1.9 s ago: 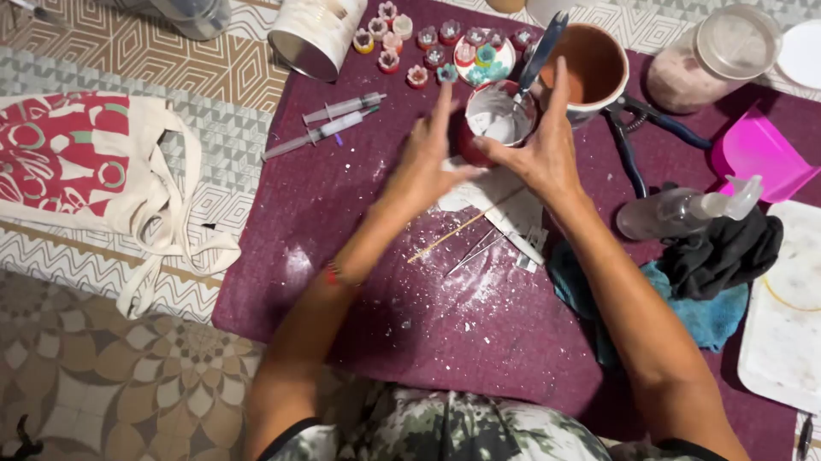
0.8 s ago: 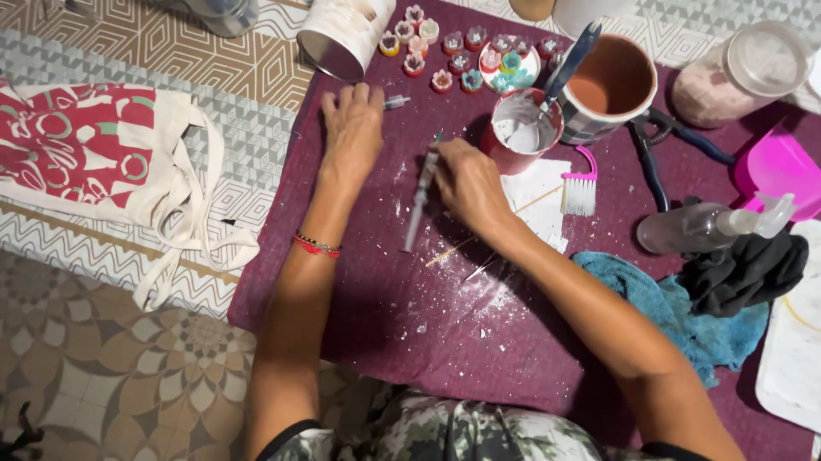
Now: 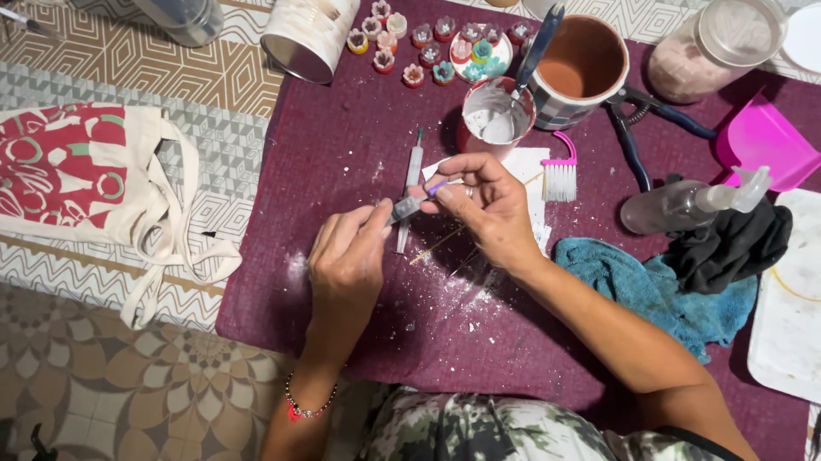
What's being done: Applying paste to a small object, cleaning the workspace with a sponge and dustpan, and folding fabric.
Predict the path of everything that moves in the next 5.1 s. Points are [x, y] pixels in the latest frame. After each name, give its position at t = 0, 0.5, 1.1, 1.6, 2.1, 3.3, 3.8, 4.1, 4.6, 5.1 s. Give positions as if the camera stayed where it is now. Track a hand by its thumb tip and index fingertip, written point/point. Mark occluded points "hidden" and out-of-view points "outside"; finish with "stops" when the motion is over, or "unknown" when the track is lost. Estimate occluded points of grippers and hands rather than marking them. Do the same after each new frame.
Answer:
syringe with green tip: [410, 182] [410, 182] [410, 182] [410, 182] [410, 182] [410, 182] [406, 168] [331, 145] [237, 110] [253, 129]
syringe with purple tip: [403, 209] [402, 210] [405, 219] [415, 255] [416, 251] [417, 210] [416, 172] [332, 167] [250, 123] [277, 151]
left hand: [384, 220]/[389, 202] [385, 222]/[387, 200] [391, 234]/[399, 207] [404, 264]/[412, 247] [404, 255]/[419, 241] [413, 245]/[394, 202] [408, 223]/[392, 178] [314, 206]/[294, 171] [229, 145]/[213, 121] [343, 195]/[321, 154]
right hand: [438, 192]/[440, 166] [436, 197]/[437, 168] [440, 205]/[442, 168] [451, 243]/[437, 236] [446, 246]/[437, 239] [398, 230]/[408, 230] [416, 198]/[423, 161] [442, 209]/[436, 184] [459, 207]/[454, 186] [509, 215]/[495, 202]

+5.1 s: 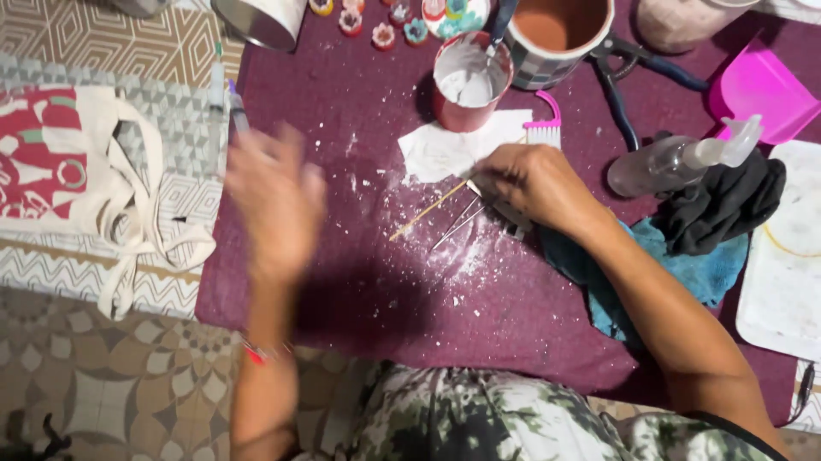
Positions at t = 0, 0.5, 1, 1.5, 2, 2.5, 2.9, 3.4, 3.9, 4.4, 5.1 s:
wooden skewer: [439, 204] [456, 202] [474, 201] [415, 134] [265, 101] [242, 92] [213, 122] stops
metal tweezers: [458, 227] [458, 227] [460, 203] [422, 187] [275, 135] hidden hidden hidden hidden hidden hidden
grey nail file: [507, 211] [515, 197] [523, 182] [448, 226] hidden hidden hidden hidden hidden hidden hidden
red cup of white paste with utensil: [470, 81] [470, 81] [470, 81] [470, 81] [470, 81] [470, 81] [463, 80] [284, 145] [312, 121] [325, 108] [325, 108]
white paper tissue: [459, 147] [459, 147] [459, 147] [459, 147] [459, 147] [459, 147] [459, 147] [437, 151] [463, 147] stops
left hand: [313, 171]/[284, 128] [434, 209]/[443, 199] [448, 226]/[442, 228] [403, 218]/[418, 206] [276, 184]/[252, 150] [209, 146]/[194, 135] [493, 123]/[399, 30] [323, 157]/[183, 135] [354, 136]/[225, 108] [261, 143]/[233, 130] [301, 189]/[309, 189]
right hand: [487, 183]/[471, 170] [503, 206]/[498, 194] [529, 163]/[527, 161] [460, 183]/[461, 186] [453, 190]/[450, 176] [501, 138]/[536, 79] [496, 136]/[501, 61] [447, 138]/[434, 123] [325, 43]/[337, 38] [403, 48]/[399, 52] [321, 176]/[338, 187]

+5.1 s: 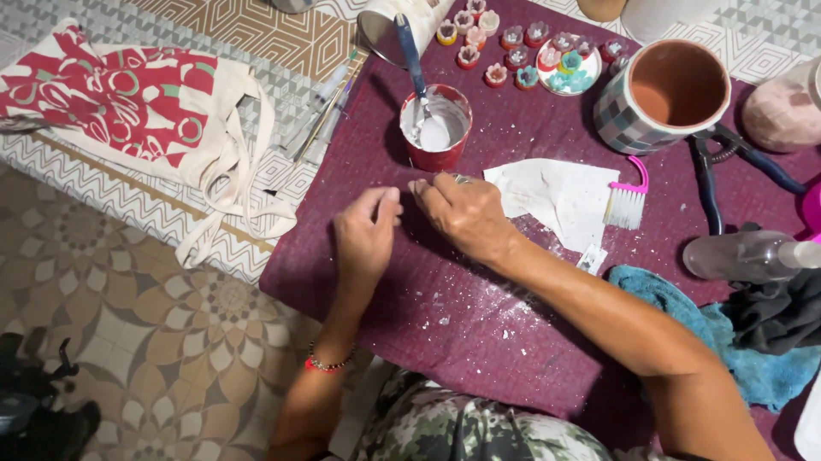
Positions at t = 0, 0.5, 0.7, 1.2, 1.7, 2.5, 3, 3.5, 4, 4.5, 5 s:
white paper tissue: [554, 196] [554, 196] [554, 196] [554, 196] [571, 203] [571, 202] [561, 185] [575, 187] [567, 190] [576, 183] [586, 216]
small pink brush: [626, 199] [626, 199] [626, 199] [620, 196] [613, 189] [644, 200] stops
left hand: [394, 193]/[399, 194] [366, 158]/[367, 155] [344, 148]/[332, 137] [531, 227]/[533, 225] [551, 211]/[552, 179] [524, 192]/[551, 178] [547, 188]/[542, 141] [543, 201]/[544, 201] [543, 200]/[545, 198] [540, 194]/[527, 187] [556, 217]/[546, 189]
right hand: [420, 186]/[430, 199] [451, 214]/[446, 211] [528, 204]/[534, 199] [627, 226]/[636, 215] [605, 220]/[646, 175] [586, 222]/[574, 198] [553, 200]/[552, 171] [562, 188]/[565, 169] [563, 193]/[562, 171] [569, 192]/[567, 181] [558, 213]/[565, 190]

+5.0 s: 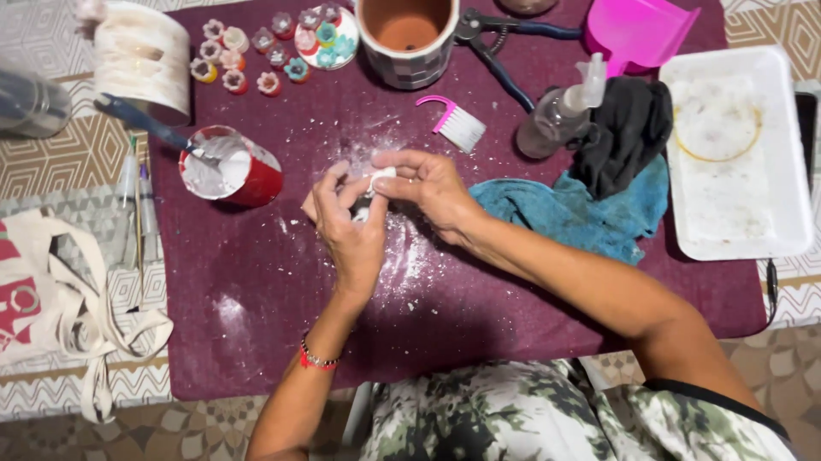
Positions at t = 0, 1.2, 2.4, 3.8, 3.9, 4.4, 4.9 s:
white paper tissue: [381, 179] [721, 158] stops
small flat razor blade: hidden [447, 215] [372, 236] [400, 223] [403, 221] [532, 204] hidden
blue cloth: [571, 218] [571, 218] [527, 220] [536, 218] [540, 219] [589, 224] [559, 235]
left hand: [383, 186]/[353, 170] [444, 234]/[450, 187] [377, 245]/[388, 216] [409, 237]/[402, 199] [401, 244]/[397, 200] [540, 246]/[531, 186] [459, 223]/[467, 193]
right hand: [377, 184]/[377, 158] [542, 168]/[539, 163] [394, 230]/[374, 221] [402, 198]/[394, 186] [410, 196]/[403, 186] [631, 143]/[649, 167] [548, 194]/[575, 186]

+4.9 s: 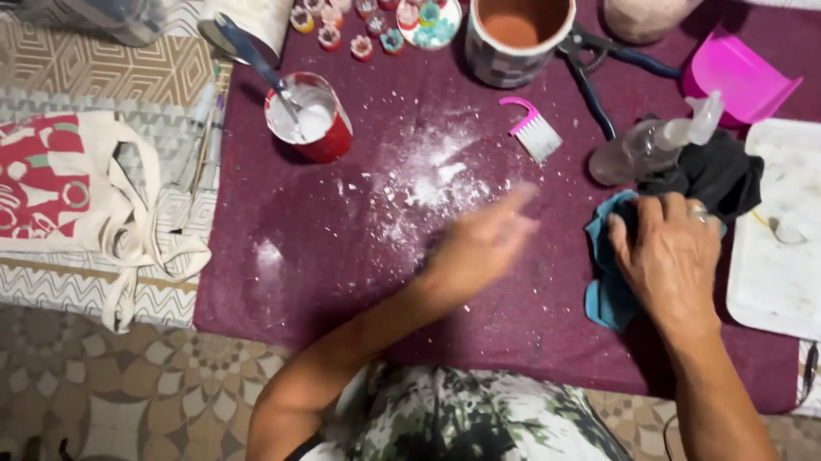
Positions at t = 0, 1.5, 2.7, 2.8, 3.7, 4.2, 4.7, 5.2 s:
blue cloth: [612, 262] [672, 243] stops
mosaic terracotta pot: [518, 32] [518, 32] outside outside outside stops
white lid holding small flowers: [428, 20] [428, 20] [428, 20] [428, 20] outside outside outside outside
teal flower on cap: [391, 40] [391, 40] [391, 40] [391, 40] [391, 40] [391, 40] [391, 40] [408, 24]
pink flower on cap: [362, 46] [362, 46] [362, 46] [362, 46] [362, 46] [361, 41] [361, 36] outside
left hand: [528, 223]/[542, 197] [142, 70]/[152, 53] [464, 101]/[465, 80] [434, 89]/[436, 71] [438, 5]/outside outside [356, 40]/[349, 25] [382, 56]/[379, 43]
right hand: [614, 219]/[643, 217] [349, 134]/[356, 130] [525, 30]/[509, 11] [526, 13]/outside outside outside [419, 19]/[404, 10] [403, 41]/[406, 4]

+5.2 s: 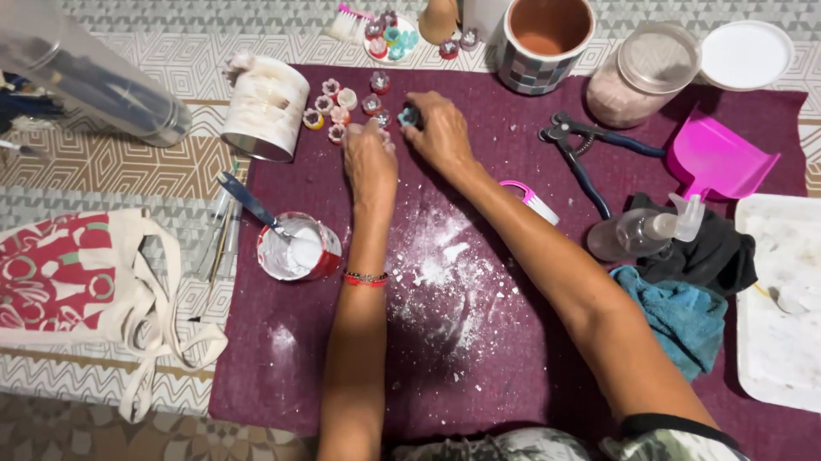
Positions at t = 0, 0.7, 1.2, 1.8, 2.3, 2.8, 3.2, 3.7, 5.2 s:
white painted tin can: [266, 108] [266, 108] [266, 108] [266, 108] [266, 108] [266, 108] [266, 108] [266, 108] [276, 93]
bunch of pale pink flowers on caps: [331, 109] [331, 109] [331, 109] [331, 109] [322, 113] [315, 111] [318, 119] [339, 110] [417, 49]
teal flower on cap: [409, 117] [462, 51] [444, 58] stops
pink flower on cap: [398, 96] [437, 47] [423, 46] [423, 46] [423, 46] [423, 46] [423, 46] [423, 46] hidden
purple flower on cap: [381, 119] [443, 44] stops
purple flower on cap: [372, 105] [372, 105] [369, 106] [380, 74] [370, 55] stops
purple flower on cap: [380, 82] [380, 82] [380, 82] [393, 65] [389, 50] [389, 50] [389, 50] [389, 50] hidden
left hand: [387, 145]/[383, 134] [426, 47]/[422, 39] [380, 136]/[374, 113] [394, 111]/[387, 83] [377, 122]/[346, 97] [349, 132]/[309, 127] [346, 146]/[321, 123] [404, 207]/[396, 148] [259, 114]/[249, 111]
right hand: [405, 131]/[407, 100] [469, 67]/[470, 61] [412, 118]/[390, 99] [398, 109]/[385, 83] [390, 119]/[377, 86] [316, 133]/[303, 99] [320, 121]/[313, 111] [330, 116]/[340, 94] [255, 103]/[286, 76]

